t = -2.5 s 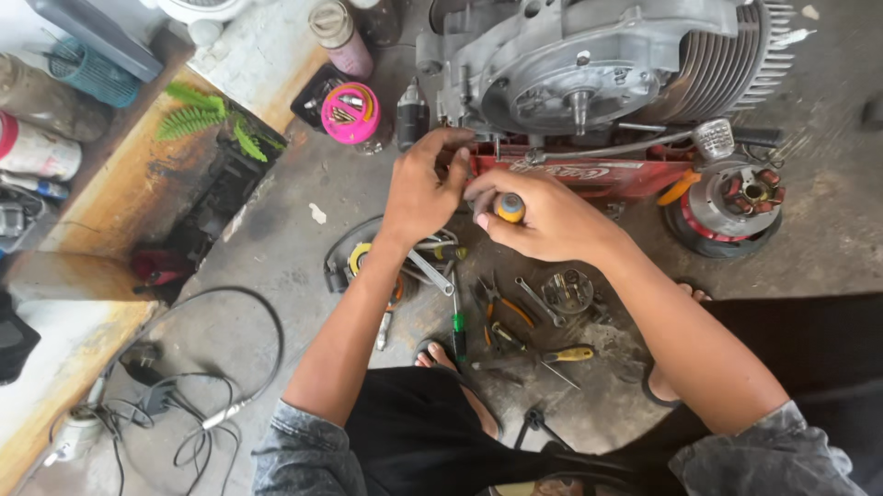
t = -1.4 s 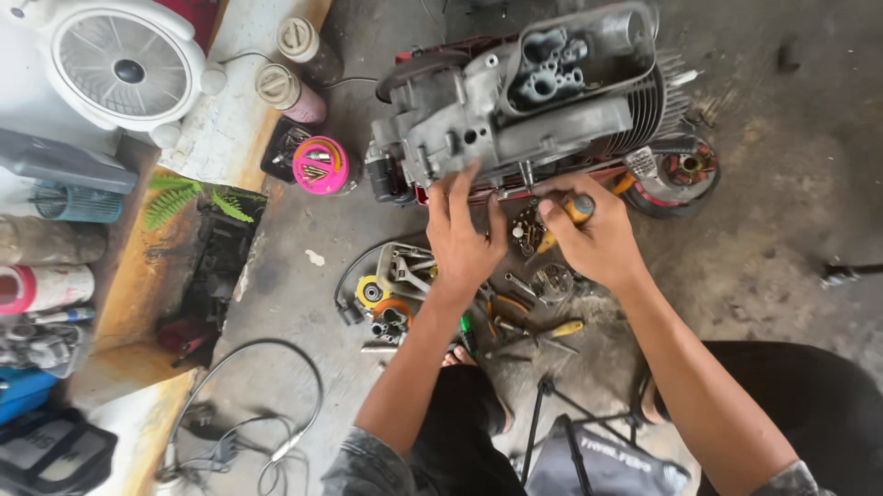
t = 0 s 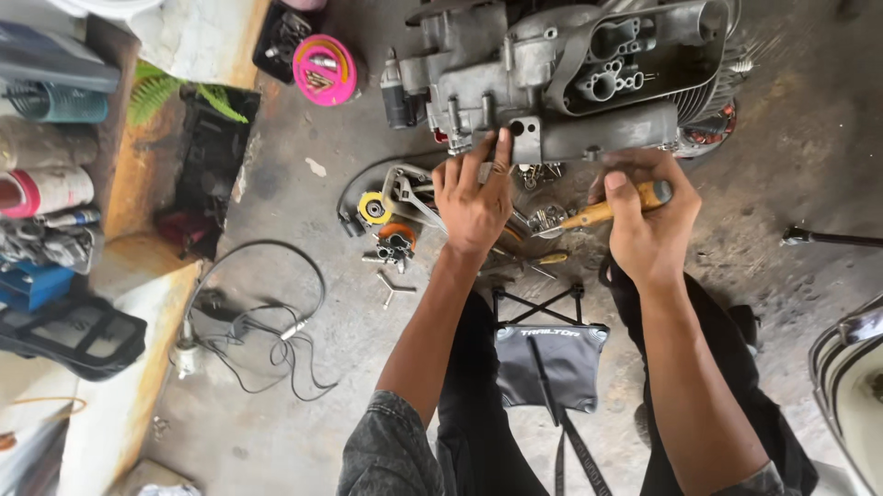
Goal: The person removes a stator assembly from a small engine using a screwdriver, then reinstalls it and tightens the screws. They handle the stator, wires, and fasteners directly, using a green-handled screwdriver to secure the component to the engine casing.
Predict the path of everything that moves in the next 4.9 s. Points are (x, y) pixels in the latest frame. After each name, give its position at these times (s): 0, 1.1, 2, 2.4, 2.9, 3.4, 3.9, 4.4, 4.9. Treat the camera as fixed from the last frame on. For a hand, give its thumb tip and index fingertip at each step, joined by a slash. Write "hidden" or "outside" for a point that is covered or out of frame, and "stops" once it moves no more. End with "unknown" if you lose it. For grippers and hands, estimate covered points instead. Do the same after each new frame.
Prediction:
stator plate with copper coils and wires: (705, 128) (705, 128) (705, 128) (705, 128) (705, 128) (705, 130) (699, 116) (699, 140) (693, 163)
orange-yellow handled screwdriver: (600, 211) (614, 298) (597, 205) (574, 200) (573, 198) (590, 208) stops
left hand: (506, 162)/(511, 131) (520, 194)/(518, 194) (526, 228)/(531, 217) (536, 214)/(538, 205) (546, 211)/(547, 201) (618, 196)/(618, 187) (676, 169)/(672, 161) (697, 158)/(680, 160) (693, 166)/(689, 167)
right hand: (613, 169)/(608, 162) (606, 271)/(597, 254) (601, 211)/(611, 203) (585, 212)/(594, 200) (583, 207)/(593, 194) (666, 164)/(713, 161) (678, 137)/(728, 122) (687, 174)/(735, 157) (667, 228)/(716, 213)

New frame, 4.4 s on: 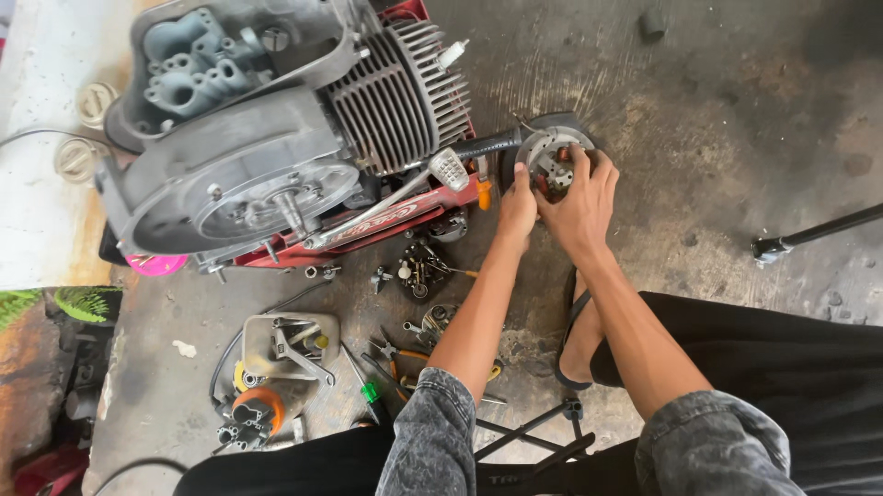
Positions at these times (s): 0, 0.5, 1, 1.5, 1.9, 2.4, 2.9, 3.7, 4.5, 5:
stator plate with copper coils and wires: (555, 163) (512, 263) outside outside outside outside (198, 491) (182, 477) outside outside
left hand: (524, 164)/(529, 183) (511, 169)/(527, 179) (450, 303)/(466, 283) (359, 357)/(376, 331) (347, 383)/(360, 353) (267, 312)/(292, 294) (277, 312)/(299, 289) (259, 309)/(282, 286) (256, 315)/(281, 295) (258, 319)/(279, 318)
right hand: (537, 191)/(573, 150) (503, 250)/(542, 202) (447, 411)/(463, 332) (345, 341)/(380, 260) (310, 279)/(326, 233) (255, 212)/(256, 200) (252, 192)/(258, 188) (225, 190)/(231, 189) (221, 208)/(215, 201) (224, 203)/(234, 200)

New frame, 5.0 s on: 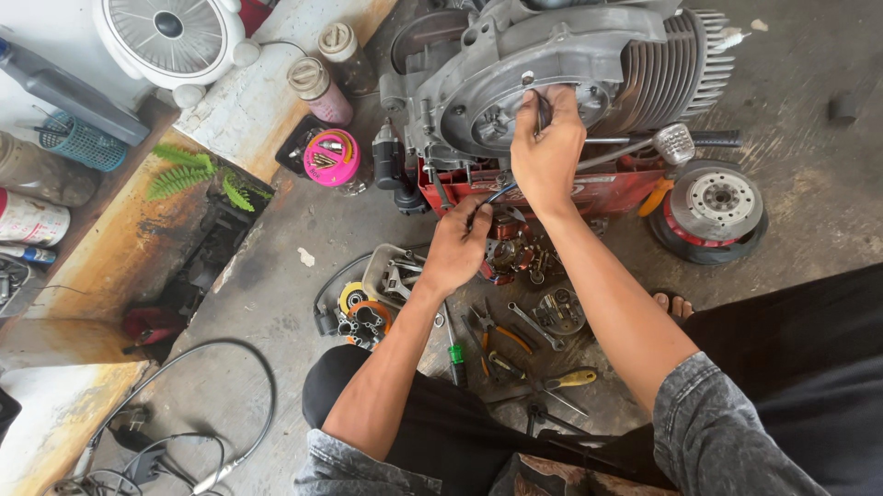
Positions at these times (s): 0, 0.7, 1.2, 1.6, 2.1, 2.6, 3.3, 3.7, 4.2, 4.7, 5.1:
left hand: (487, 207)/(495, 217) (489, 209)/(501, 207) stops
right hand: (531, 96)/(532, 99) (522, 96)/(520, 94) (525, 102)/(523, 100) (528, 102)/(524, 101) (520, 97)/(516, 99) (516, 100)/(518, 111) (517, 97)/(513, 112) (514, 99)/(508, 99) (523, 94)/(507, 100) (518, 92)/(524, 97) (513, 106)/(511, 96)

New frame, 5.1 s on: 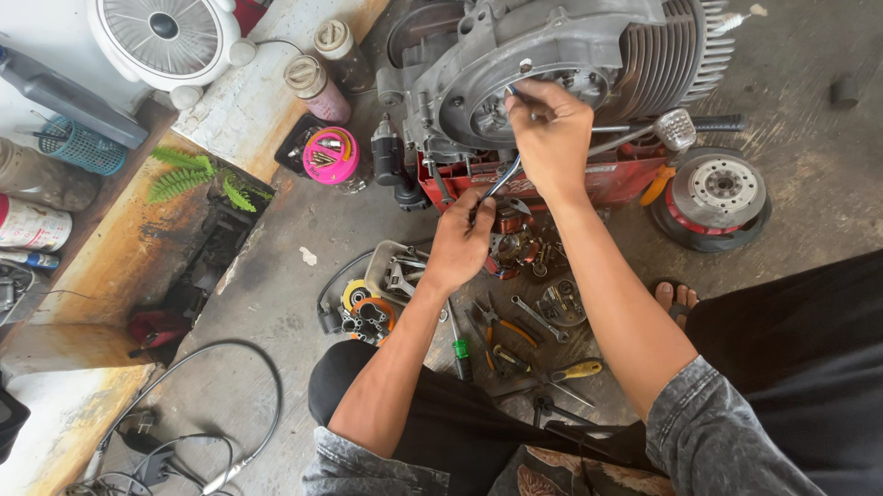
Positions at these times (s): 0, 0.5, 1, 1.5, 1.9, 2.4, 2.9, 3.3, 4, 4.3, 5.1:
right hand: (509, 96)/(507, 86) (529, 96)/(521, 86) (528, 89)/(516, 86) (524, 80)/(514, 87) (517, 84)/(505, 96) (508, 87)/(505, 108) (511, 96)/(511, 118) (500, 91)/(503, 98) (516, 87)/(506, 98) (506, 89)/(514, 97) (514, 87)/(506, 100)

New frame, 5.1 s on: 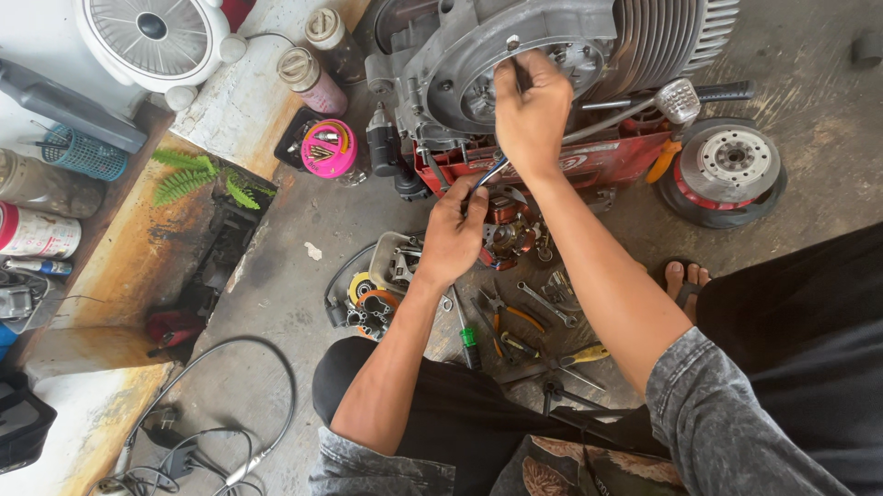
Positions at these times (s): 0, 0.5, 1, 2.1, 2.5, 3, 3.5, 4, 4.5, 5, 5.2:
stator plate with copper coils and wires: (504, 227) (508, 229) (506, 228) (509, 225) (507, 226) (507, 214) (513, 202) (518, 191) (524, 186) (539, 182) (539, 172)
left hand: (482, 190)/(497, 181) (487, 192)/(500, 186) (485, 190)/(500, 181) (488, 184)/(503, 173) (484, 182)/(499, 173) (481, 172)/(496, 157) (486, 156)/(503, 141) (491, 145)/(507, 128) (496, 142)/(510, 131) (500, 139)/(510, 125) (499, 133)/(507, 119)
right hand: (504, 65)/(496, 80) (509, 64)/(502, 67) (504, 67)/(502, 71) (503, 73)/(500, 67) (499, 74)/(498, 64) (507, 76)/(507, 66) (512, 82)/(507, 70) (498, 81)/(499, 76) (527, 110)/(517, 94) (533, 228)/(526, 126) (536, 217)/(524, 124)

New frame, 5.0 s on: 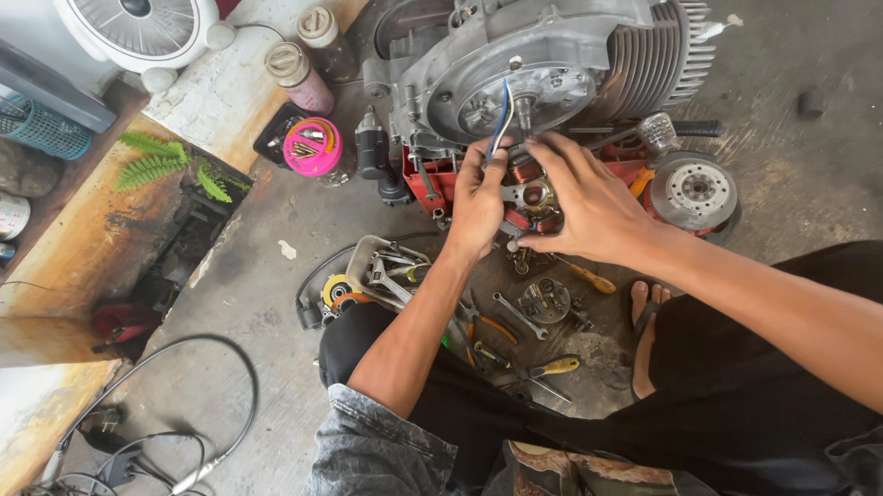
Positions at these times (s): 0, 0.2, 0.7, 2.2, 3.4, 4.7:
stator plate with copper coils and wires: (531, 196) (532, 186) (530, 181) (461, 173) stops
left hand: (496, 151)/(506, 139) (496, 145)/(504, 133) (498, 131)/(516, 142) (438, 121)/(451, 135) (436, 122)/(447, 138) (435, 129)/(444, 150)
right hand: (523, 238)/(525, 141) (526, 228)/(523, 139) (529, 219)/(524, 145) (480, 100)/(481, 115) (470, 97)/(471, 108) (562, 240)/(560, 238)

